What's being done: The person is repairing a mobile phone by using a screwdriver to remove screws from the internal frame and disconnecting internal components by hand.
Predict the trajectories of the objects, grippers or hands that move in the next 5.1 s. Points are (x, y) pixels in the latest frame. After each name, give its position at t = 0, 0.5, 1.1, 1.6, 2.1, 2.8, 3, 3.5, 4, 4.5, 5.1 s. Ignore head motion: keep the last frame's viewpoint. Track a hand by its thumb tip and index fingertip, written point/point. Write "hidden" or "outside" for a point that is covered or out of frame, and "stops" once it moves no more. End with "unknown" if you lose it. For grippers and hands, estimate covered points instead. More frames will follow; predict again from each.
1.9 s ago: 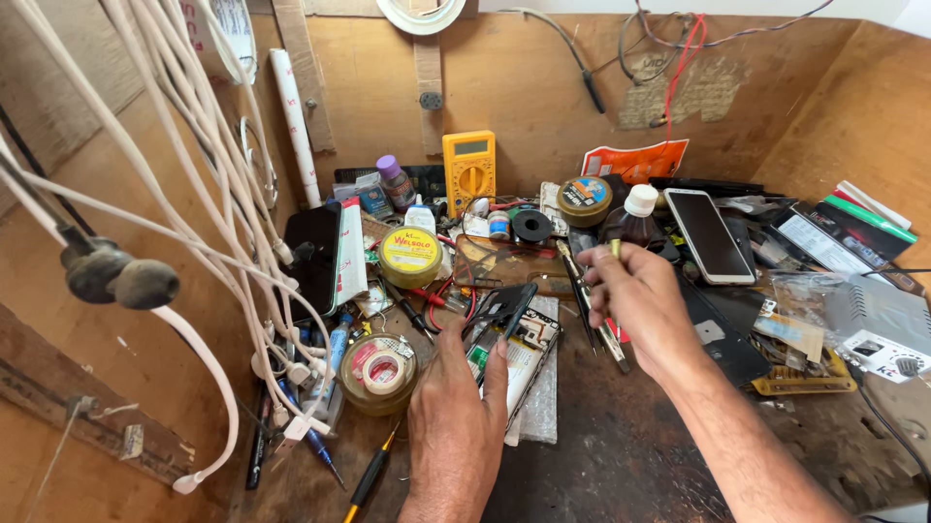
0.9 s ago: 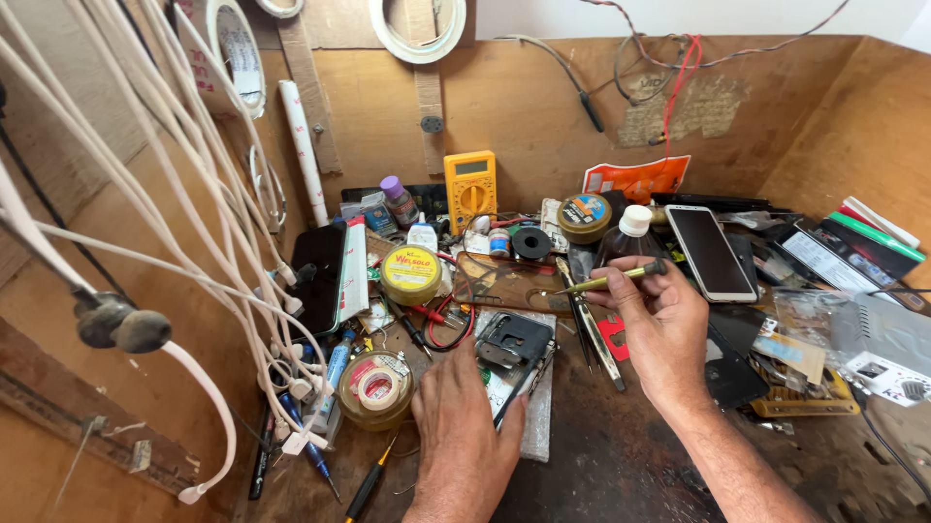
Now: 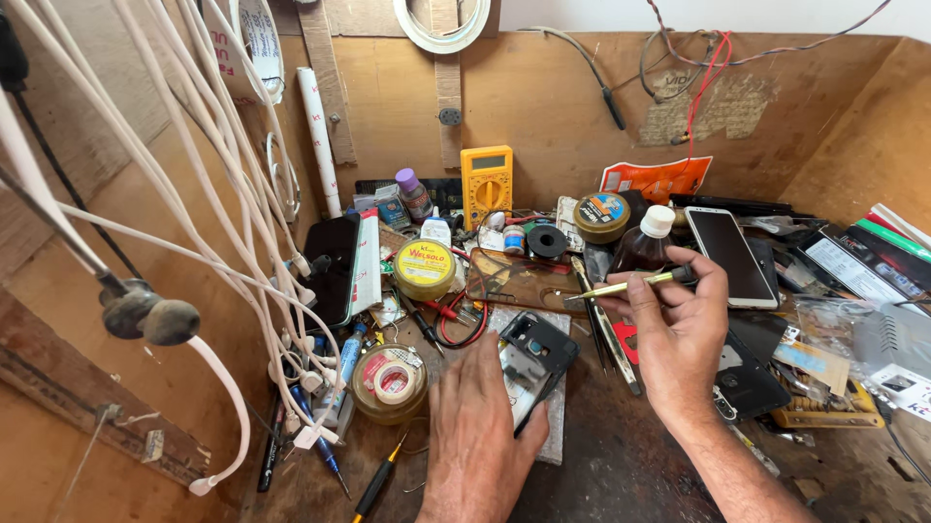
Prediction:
gold precision screwdriver with black cap: (634, 283) (601, 288) (575, 300) (571, 301) (567, 294) (546, 280) (548, 280) stops
left hand: (541, 410)/(483, 330) (530, 443)/(480, 356) (528, 445)/(478, 360) (528, 444)/(478, 361) stops
right hand: (638, 280)/(663, 256) (596, 287)/(624, 251) (572, 299)/(595, 261) (570, 299)/(592, 261) (561, 296)/(578, 266) (530, 285)/(539, 258) (535, 292)/(535, 260) (521, 283)/(541, 250) (530, 289)/(542, 261) (529, 288)/(538, 256) (525, 283)/(544, 253)

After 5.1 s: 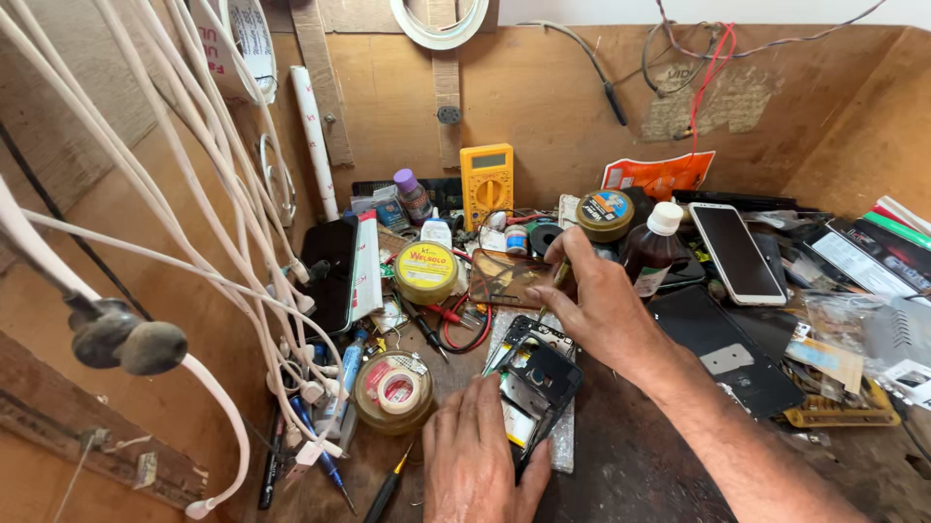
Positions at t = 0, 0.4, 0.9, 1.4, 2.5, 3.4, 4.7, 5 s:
gold precision screwdriver with black cap: (559, 276) (562, 279) (559, 276) (559, 282) (743, 318) (739, 327) (767, 363) (757, 379)
opened black smartphone with loose frame: (528, 385) (530, 387) (529, 384) (529, 389) (525, 394) (507, 414) stops
left hand: (540, 452)/(484, 374) (540, 451)/(486, 373) (539, 454)/(485, 374) (539, 453)/(487, 370) (536, 452)/(484, 365) (624, 405)/(629, 388) (637, 377)/(663, 387) (632, 377)/(663, 391)
right hand: (532, 286)/(551, 255) (538, 291)/(551, 257) (541, 288)/(555, 262) (545, 294)/(553, 262) (740, 312)/(753, 282) (748, 314)/(756, 288) (769, 354)/(808, 324) (745, 375)/(795, 334)

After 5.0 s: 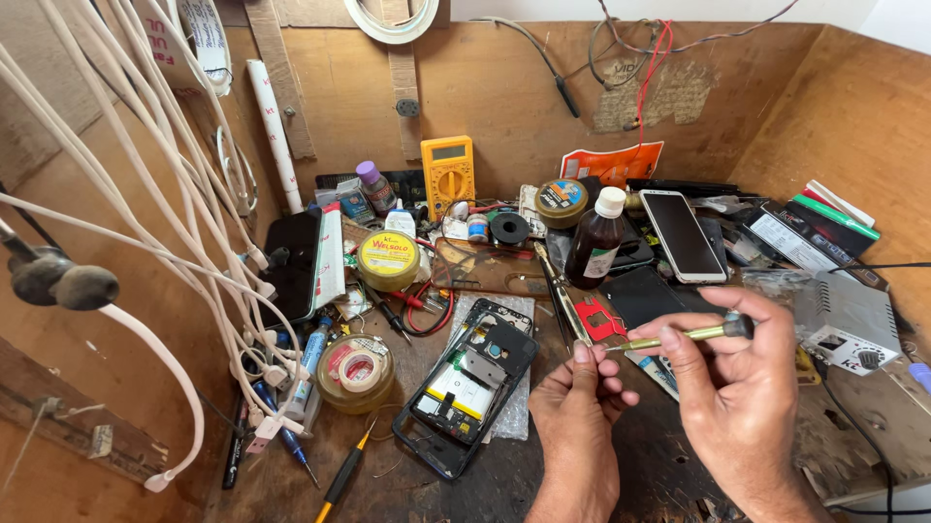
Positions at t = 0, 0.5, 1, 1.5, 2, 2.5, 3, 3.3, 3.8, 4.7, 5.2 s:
gold precision screwdriver with black cap: (681, 337) (673, 344) (673, 345) (665, 345) (663, 322) (656, 318) (657, 326) (655, 329) (648, 325) (661, 323) (668, 306)
left hand: (581, 347)/(609, 359) (584, 347)/(613, 361) (585, 347)/(611, 360) (586, 347)/(612, 362) (566, 337)/(601, 347) (570, 330)/(594, 338) (571, 329)/(599, 343) (573, 329)/(599, 347) (575, 330)/(599, 350) (563, 327)/(600, 338) (560, 341)/(595, 350)
right hand: (671, 334)/(711, 294) (658, 343)/(694, 301) (659, 346)/(693, 305) (648, 349)/(679, 303) (649, 319)/(683, 284) (642, 315)/(676, 281) (639, 329)/(678, 291) (639, 330)/(674, 293) (634, 332)/(661, 288) (645, 321)/(681, 290) (658, 300)/(697, 265)

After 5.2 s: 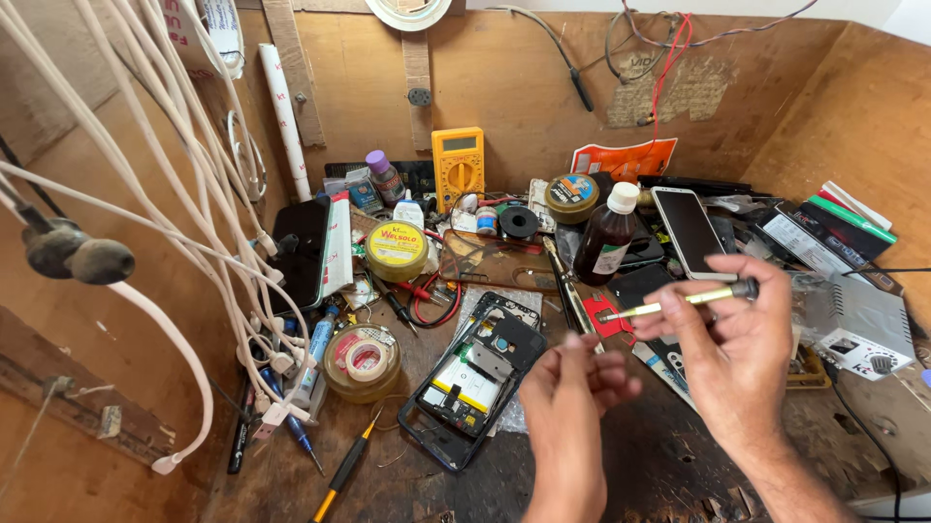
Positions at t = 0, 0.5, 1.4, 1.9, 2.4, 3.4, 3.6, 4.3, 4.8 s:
gold precision screwdriver with black cap: (679, 302) (543, 247) (509, 250) (506, 249) (509, 241) (516, 246) (528, 238) (540, 227) (547, 232)
opened black smartphone with loose frame: (473, 381) (495, 352) (491, 349) (491, 346) (491, 345) (489, 343) (507, 350) stops
left hand: (567, 335)/(602, 345) (526, 395)/(451, 320) (516, 392)/(451, 328) (516, 392)/(450, 328) (516, 392)/(450, 328) (510, 367)/(448, 322) (460, 291)/(453, 283) (482, 265)/(478, 262) (487, 264)/(482, 262)
right hand: (669, 295)/(711, 261) (532, 254)/(547, 210) (507, 255)/(512, 213) (501, 255)/(506, 212) (498, 247)/(511, 203) (509, 249)/(519, 206) (519, 240)/(534, 198) (528, 224)/(551, 182) (533, 228)/(558, 188)

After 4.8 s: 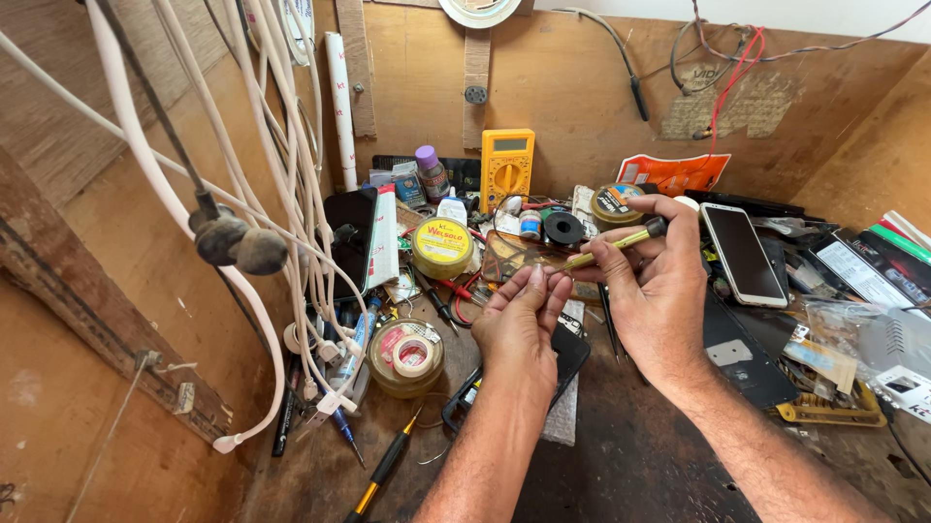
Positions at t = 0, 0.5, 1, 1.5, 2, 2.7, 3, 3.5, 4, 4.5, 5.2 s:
gold precision screwdriver with black cap: (612, 247) (626, 248) (636, 250) (632, 255) (638, 253) (629, 260) (624, 258) (633, 251) (634, 252) (625, 256) (639, 262)
left hand: (537, 273)/(530, 270) (552, 266)/(537, 269) (539, 270)/(531, 273) (541, 266)/(529, 271) (546, 262)/(530, 269) (550, 265)/(526, 273) (550, 267)/(527, 277) (533, 262)/(545, 276) (518, 265)/(538, 278) (535, 281)/(528, 276) (559, 283)/(538, 282)
right hand: (598, 242)/(628, 204) (614, 242)/(653, 205) (622, 244)/(666, 207) (614, 252)/(659, 212) (624, 249)/(671, 211) (614, 256)/(655, 222) (609, 259)/(645, 221) (623, 245)/(658, 214) (628, 243)/(662, 215) (615, 250)/(645, 224) (628, 254)/(661, 227)

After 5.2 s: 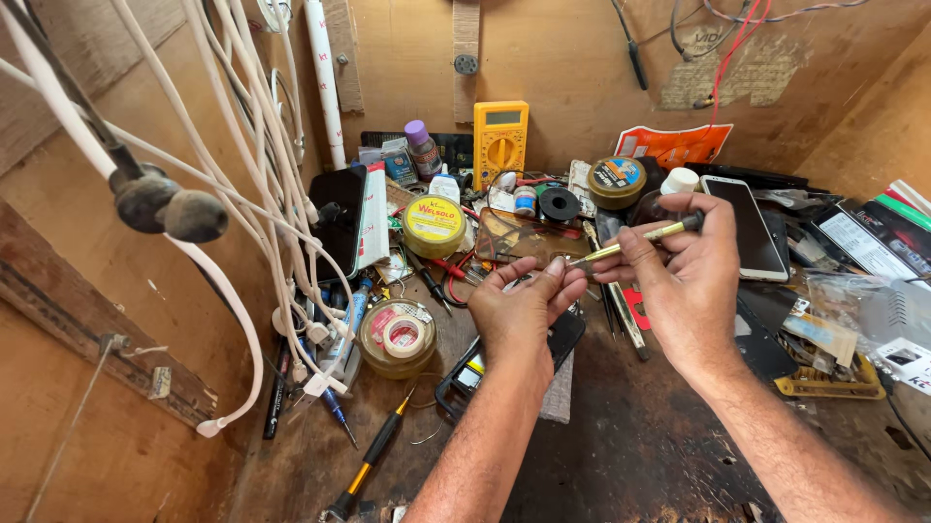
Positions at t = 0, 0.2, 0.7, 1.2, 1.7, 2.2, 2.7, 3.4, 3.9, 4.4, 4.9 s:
gold precision screwdriver with black cap: (639, 240) (651, 234) (655, 243) (650, 244) (647, 249) (643, 250) (635, 254) (644, 246) (644, 252) (653, 255) (671, 257)
left hand: (555, 263)/(535, 262) (556, 260)/(535, 261) (548, 250)/(541, 255) (549, 250)/(546, 257) (552, 250)/(533, 258) (552, 252)/(528, 260) (554, 254)/(526, 263) (556, 255)/(533, 263) (558, 254)/(536, 260) (556, 257)/(551, 262) (584, 262)/(583, 260)
right hand: (628, 231)/(662, 202) (645, 227)/(682, 198) (640, 234)/(690, 202) (632, 240)/(684, 205) (625, 245)/(678, 210) (622, 249)/(669, 212) (612, 253)/(654, 222) (626, 240)/(669, 209) (622, 250)/(665, 217) (634, 251)/(682, 221) (653, 253)/(701, 223)

